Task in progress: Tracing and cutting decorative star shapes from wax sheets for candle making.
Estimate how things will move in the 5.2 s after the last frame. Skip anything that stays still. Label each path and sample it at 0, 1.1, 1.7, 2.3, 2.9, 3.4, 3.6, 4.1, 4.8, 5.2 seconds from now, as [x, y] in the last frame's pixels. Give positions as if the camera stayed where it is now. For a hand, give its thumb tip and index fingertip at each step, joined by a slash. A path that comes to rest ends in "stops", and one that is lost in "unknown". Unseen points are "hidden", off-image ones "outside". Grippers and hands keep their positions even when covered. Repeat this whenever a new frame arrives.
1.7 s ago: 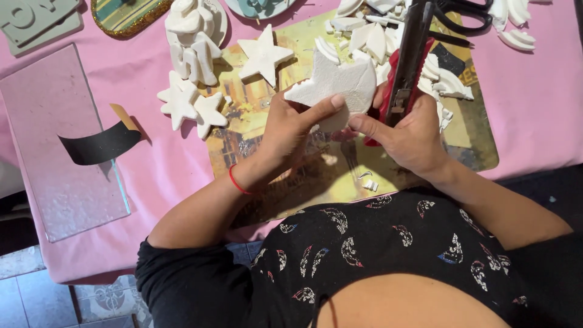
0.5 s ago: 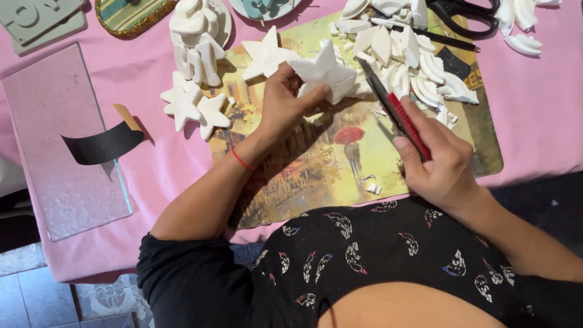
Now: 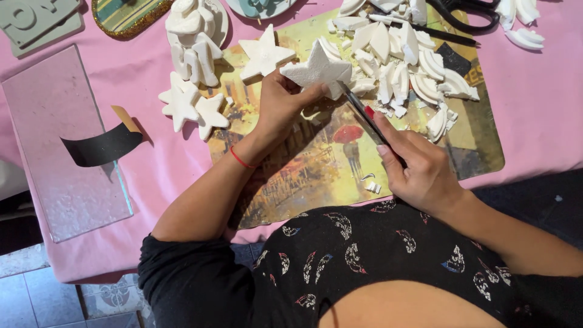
white wax star: [318, 72] [316, 72] [317, 72] [319, 71] [318, 72] [316, 71] [317, 71] [307, 67] [327, 77] [334, 77]
red utility knife: [375, 128] [372, 129] [368, 125] [368, 120] [366, 122] [365, 125] [366, 122] [365, 121] [396, 129] [389, 130]
left hand: [323, 90]/[318, 79] [338, 87]/[315, 77] [338, 87]/[316, 76] [337, 87]/[315, 72] [340, 87]/[315, 75] [338, 85]/[313, 74] [335, 84]/[311, 74] [315, 79]/[305, 73] [320, 104]/[317, 79] [325, 102]/[322, 79]
right hand: [385, 147]/[378, 113] [380, 145]/[370, 114] [376, 143]/[363, 112] [377, 141]/[366, 109] [376, 140]/[362, 112] [376, 140]/[361, 108] [376, 139]/[361, 109] [380, 149]/[366, 112] [403, 145]/[392, 118] [403, 148]/[386, 123]

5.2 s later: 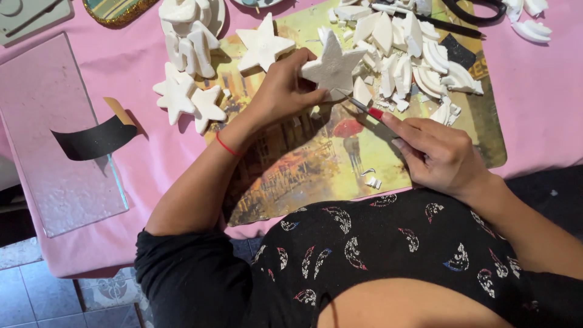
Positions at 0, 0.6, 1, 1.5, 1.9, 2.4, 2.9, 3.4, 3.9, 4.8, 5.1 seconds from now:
white wax star: [332, 67] [320, 59] [320, 59] [326, 64] [329, 66] [327, 66] [325, 65] [304, 52] [323, 59] [283, 46] [309, 32]
red utility knife: [389, 122] [389, 130] [399, 124] [383, 115] [383, 115] [380, 114] [381, 113] [398, 116] [419, 62] [438, 104] [441, 102]
left hand: [323, 93]/[321, 68] [316, 88]/[314, 63] [313, 88]/[309, 62] [316, 91]/[316, 71] [317, 92]/[316, 69] [317, 92]/[315, 70] [316, 92]/[315, 72] [306, 87]/[304, 59] [337, 97]/[327, 65] [306, 74]/[297, 47] [309, 65]/[290, 40]
right hand: [403, 141]/[386, 114] [402, 146]/[388, 119] [407, 138]/[395, 113] [394, 137]/[377, 110] [398, 138]/[379, 111] [394, 134]/[373, 109] [393, 134]/[372, 109] [414, 132]/[394, 111] [407, 88]/[429, 34] [363, 45]/[352, 27] [337, 55]/[329, 23]

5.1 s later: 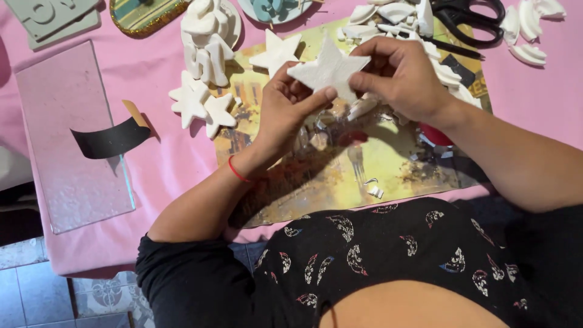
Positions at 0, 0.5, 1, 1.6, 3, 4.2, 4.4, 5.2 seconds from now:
white wax star: [330, 70] [326, 81] [330, 84] [345, 114] [344, 134] [346, 138] [346, 136] [341, 118]
red utility knife: [432, 130] [424, 132] [431, 141] [440, 151] [402, 140] [405, 140] [405, 138] [431, 144]
left hand: [328, 94]/[314, 75] [323, 96]/[323, 84] [322, 92]/[325, 85] [328, 87]/[334, 99] [349, 138]/[351, 123] [350, 143]/[353, 126] [351, 142]/[354, 126] [342, 125]/[336, 111]
right hand: [350, 89]/[346, 65] [347, 100]/[346, 83] [359, 99]/[353, 86] [362, 100]/[362, 91] [406, 147]/[403, 126] [410, 145]/[404, 125] [409, 144]/[407, 125] [403, 165]/[418, 128]

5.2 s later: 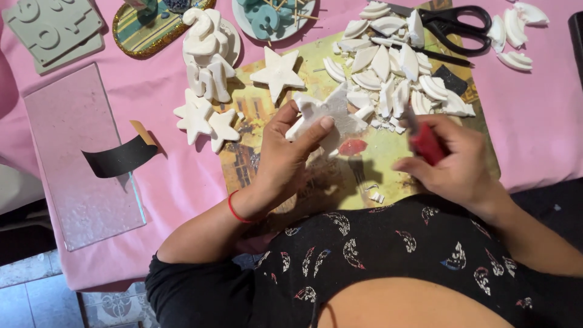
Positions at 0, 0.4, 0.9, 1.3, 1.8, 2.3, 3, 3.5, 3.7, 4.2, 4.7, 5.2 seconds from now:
white wax star: [326, 120] [328, 132] [332, 135] [333, 134] [333, 134] [329, 124] [327, 128] [329, 133] [329, 134] [330, 134] [323, 127] [330, 127]
red utility knife: [423, 138] [400, 143] [400, 140] [401, 137] [397, 135] [418, 134] [400, 140] [397, 135] [392, 133] [393, 134] [422, 117] [394, 135]
left hand: [327, 128]/[321, 113] [335, 141]/[323, 118] [337, 145]/[335, 121] [339, 146]/[336, 120] [339, 143]/[337, 121] [333, 134]/[328, 117] [336, 140]/[325, 113] [341, 146]/[337, 113] [342, 143]/[339, 112] [341, 142]/[336, 121] [334, 139]/[328, 114] [351, 134]/[336, 116]
right hand: [395, 162]/[408, 122] [389, 152]/[398, 106] [395, 148]/[403, 109] [398, 143]/[405, 106] [391, 140]/[399, 103] [396, 155]/[402, 116] [384, 155]/[395, 134] [381, 143]/[406, 138] [377, 139]/[402, 134] [377, 140]/[403, 137] [399, 128]/[426, 127] [368, 159]/[372, 129]

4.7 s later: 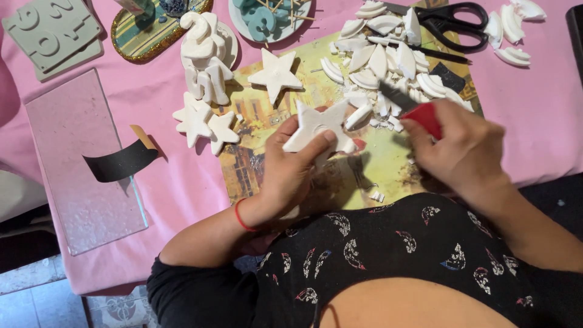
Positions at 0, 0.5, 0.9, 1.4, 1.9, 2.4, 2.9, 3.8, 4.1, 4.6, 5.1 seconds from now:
white wax star: [320, 129] [327, 129] [329, 125] [321, 131] [322, 134] [324, 137] [321, 135] [325, 137] stops
red utility knife: [420, 117] [392, 136] [396, 124] [387, 123] [389, 138] [390, 138] [384, 134] [409, 135] [391, 143] [393, 141] [413, 122]
left hand: [331, 142]/[324, 116] [347, 136]/[332, 118] [349, 136]/[332, 121] [342, 129]/[331, 111] [333, 140]/[333, 125] [345, 135]/[333, 129] [341, 132]/[331, 127] [331, 141]/[338, 127] [339, 148]/[339, 117] [342, 150]/[340, 120] [338, 149]/[336, 122]
right hand: [396, 128]/[424, 127] [365, 160]/[369, 130] [364, 147]/[370, 122] [373, 145]/[381, 98] [378, 144]/[388, 118] [384, 143]/[387, 119] [376, 141]/[383, 116] [393, 151]/[399, 125] [377, 152]/[393, 123] [380, 145]/[397, 117] [395, 127]/[411, 106]

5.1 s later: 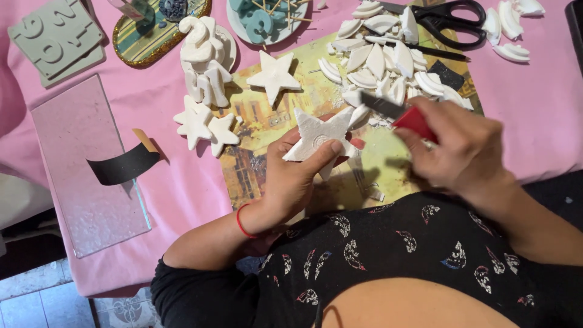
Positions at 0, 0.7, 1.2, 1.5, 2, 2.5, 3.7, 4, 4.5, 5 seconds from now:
white wax star: [322, 139] [335, 132] [326, 138] [323, 136] [324, 136] [327, 138] [322, 134] [342, 145] [319, 115] [306, 102]
red utility knife: [411, 121] [408, 116] [394, 130] [389, 140] [389, 139] [388, 139] [416, 125] [404, 112] [385, 88] [375, 86]
left hand: [335, 150]/[333, 123] [344, 146]/[334, 139] [333, 138]/[337, 118] [330, 139]/[330, 123] [330, 139]/[331, 127] [334, 142]/[334, 125] [330, 139]/[331, 125] [343, 162]/[344, 142] [306, 175]/[288, 86] [304, 120]/[275, 92]
right hand: [393, 127]/[408, 105] [373, 135]/[376, 119] [381, 142]/[385, 124] [372, 149]/[388, 125] [373, 146]/[391, 123] [373, 144]/[388, 122] [398, 135]/[411, 123] [385, 121]/[369, 122] [352, 109]/[357, 100] [354, 97]/[354, 102]

